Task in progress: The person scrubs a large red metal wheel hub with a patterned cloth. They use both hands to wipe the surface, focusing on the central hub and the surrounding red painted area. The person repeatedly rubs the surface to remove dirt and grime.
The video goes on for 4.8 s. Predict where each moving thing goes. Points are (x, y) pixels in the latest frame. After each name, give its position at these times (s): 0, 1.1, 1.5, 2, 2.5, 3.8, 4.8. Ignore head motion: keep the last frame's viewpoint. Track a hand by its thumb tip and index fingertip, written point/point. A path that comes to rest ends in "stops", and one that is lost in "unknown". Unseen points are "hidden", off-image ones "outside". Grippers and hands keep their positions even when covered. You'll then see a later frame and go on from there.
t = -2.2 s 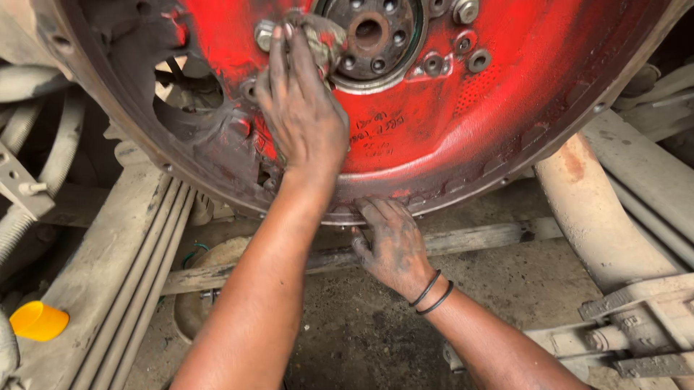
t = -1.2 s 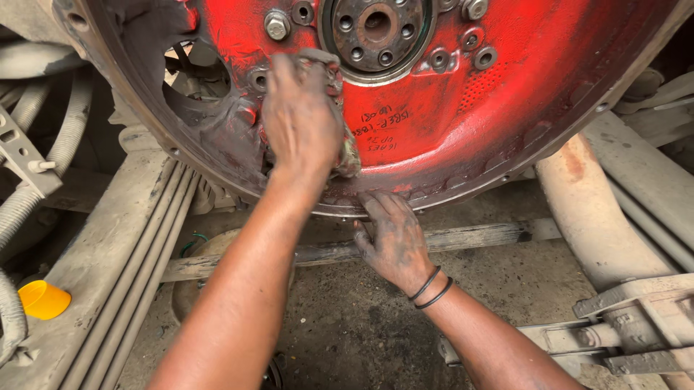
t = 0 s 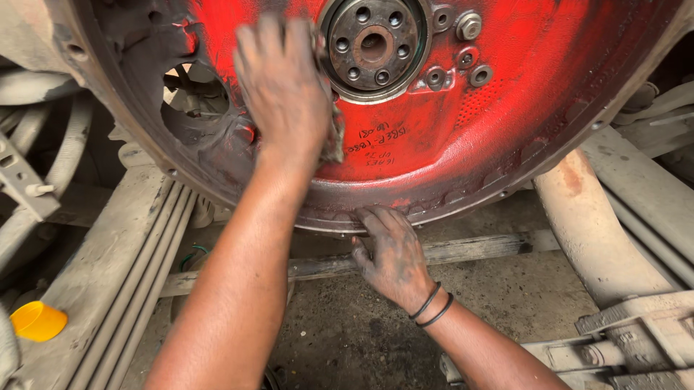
greasy red-dotted cloth: (327, 103) (313, 94) (308, 100) (308, 104) (306, 107) (306, 92) (300, 92)
left hand: (310, 52)/(303, 35) (260, 3)/outside (250, 13)/outside (247, 20)/outside (245, 21)/(228, 0) (295, 66)/(296, 38) (252, 24)/(229, 7)

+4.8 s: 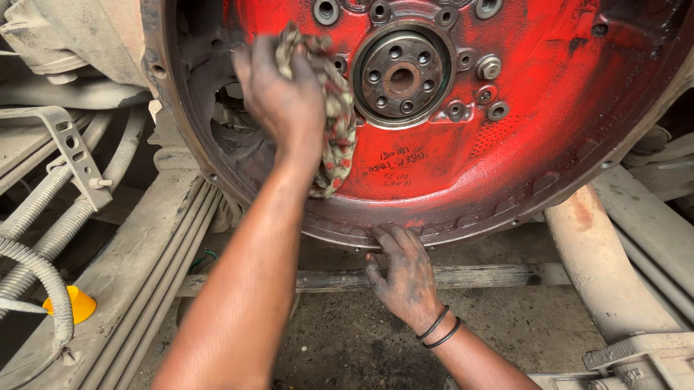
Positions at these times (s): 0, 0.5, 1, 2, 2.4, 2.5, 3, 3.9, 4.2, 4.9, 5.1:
greasy red-dotted cloth: (334, 114) (343, 95) (349, 85) (362, 61) (345, 81) (359, 84) (343, 86) (365, 108) (365, 104) (366, 95) (359, 116)
left hand: (298, 54)/(280, 39) (317, 59)/(313, 45) unknown

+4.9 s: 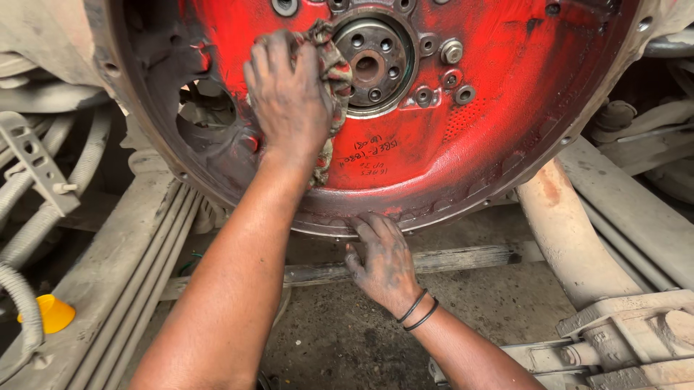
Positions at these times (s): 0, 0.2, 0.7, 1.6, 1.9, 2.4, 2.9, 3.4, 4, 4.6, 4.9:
greasy red-dotted cloth: (333, 92) (327, 114) (323, 118) (314, 96) (319, 122) (267, 125) (275, 131) (277, 129) (327, 138) (315, 159) (361, 204)
left hand: (312, 72)/(308, 57) (321, 114)/(314, 94) (311, 68)/(303, 35) (304, 90)/(303, 58) (323, 127)/(312, 98) (314, 112)/(290, 57) (321, 135)/(290, 80) (322, 144)/(302, 96) (342, 153)/(309, 103) (324, 180)/(292, 139) (377, 217)/(376, 198)
right hand: (351, 251)/(355, 219) (353, 250)/(357, 220) (351, 249)/(354, 219) (349, 249)/(351, 219) (348, 252)/(349, 222) (345, 252)/(346, 223) (345, 251)/(345, 222) (344, 251)/(343, 223) (345, 253)/(345, 222) (349, 250)/(351, 213) (365, 240)/(389, 184)

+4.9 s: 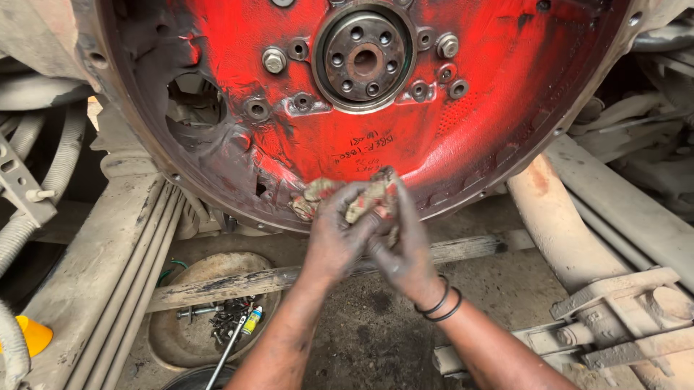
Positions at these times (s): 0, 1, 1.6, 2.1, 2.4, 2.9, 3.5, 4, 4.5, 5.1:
greasy red-dotted cloth: (363, 199) (398, 141) (375, 150) (342, 146) (340, 166) (389, 117) (385, 107) (349, 121) (322, 101) (374, 102)
left hand: (380, 211)/(377, 192) (352, 194)/(334, 151) (349, 192)/(337, 159) (338, 187)/(314, 148) (330, 186)/(307, 144) (340, 186)/(306, 147) (341, 189)/(317, 158) (344, 188)/(319, 155) stops
right hand: (368, 236)/(391, 178) (407, 145)/(408, 110) (381, 163)/(379, 138) (351, 141)/(336, 107) (344, 171)/(324, 146) (377, 39)/(357, 4) (384, 15)/outside (330, 22)/outside outside (360, 14)/outside

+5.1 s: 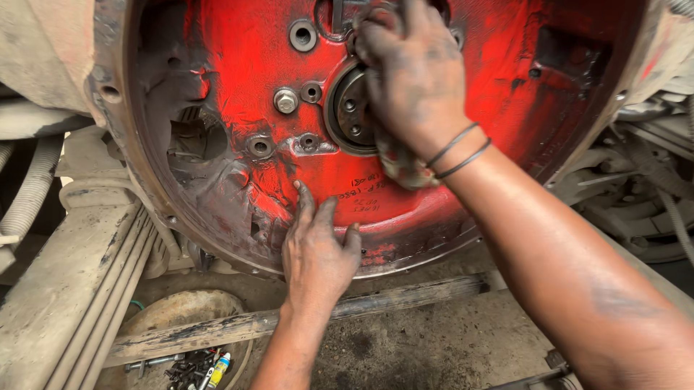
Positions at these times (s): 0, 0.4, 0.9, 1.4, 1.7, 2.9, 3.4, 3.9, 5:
greasy red-dotted cloth: (393, 146) (372, 188) (448, 128) (423, 209) (446, 121) (480, 88) (477, 70) outside (169, 91)
left hand: (353, 226)/(329, 196) (351, 229)/(329, 195) (355, 229)/(331, 190) (355, 234)/(332, 192) (356, 227)/(332, 190) (358, 231)/(336, 188) (355, 240)/(331, 192) stops
right hand: (387, 59)/(378, 43) (355, 65)/(362, 52) (462, 29)/outside (432, 152)/(430, 119) (474, 46)/(490, 8) (515, 15)/outside (642, 20)/outside outside (184, 26)/outside

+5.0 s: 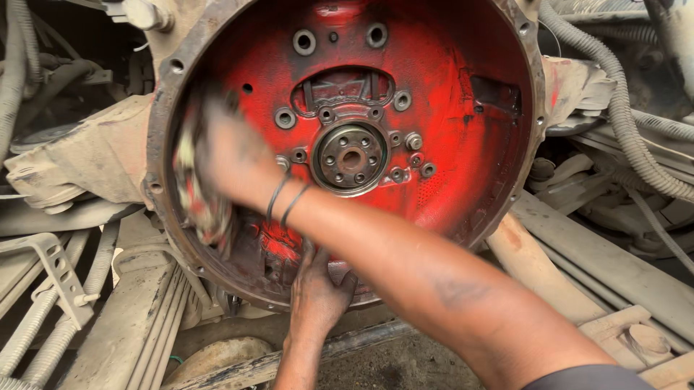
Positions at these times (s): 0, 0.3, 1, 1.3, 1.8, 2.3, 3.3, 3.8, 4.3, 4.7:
greasy red-dotted cloth: (202, 179) (284, 131) (237, 194) (178, 145) (224, 169) (218, 281) (221, 179) (217, 283) (183, 96) (215, 210)
left hand: (355, 270)/(335, 236) (356, 276)/(332, 237) (356, 275)/(335, 235) (358, 278)/(341, 244) (357, 275)/(333, 241) (354, 278)/(329, 247) (354, 274)/(330, 236) (354, 274)/(336, 243) (358, 276)/(334, 239) (351, 281)/(329, 249)
right hand: (209, 135)/(209, 115) (353, 48)/(335, 52) (252, 188)/(253, 168) (201, 100)/(222, 66) (246, 146)/(236, 97) (216, 250)/(206, 232) (228, 112)/(230, 105) (231, 268)/(217, 246) (210, 70)/(218, 55) (238, 217)/(204, 202)

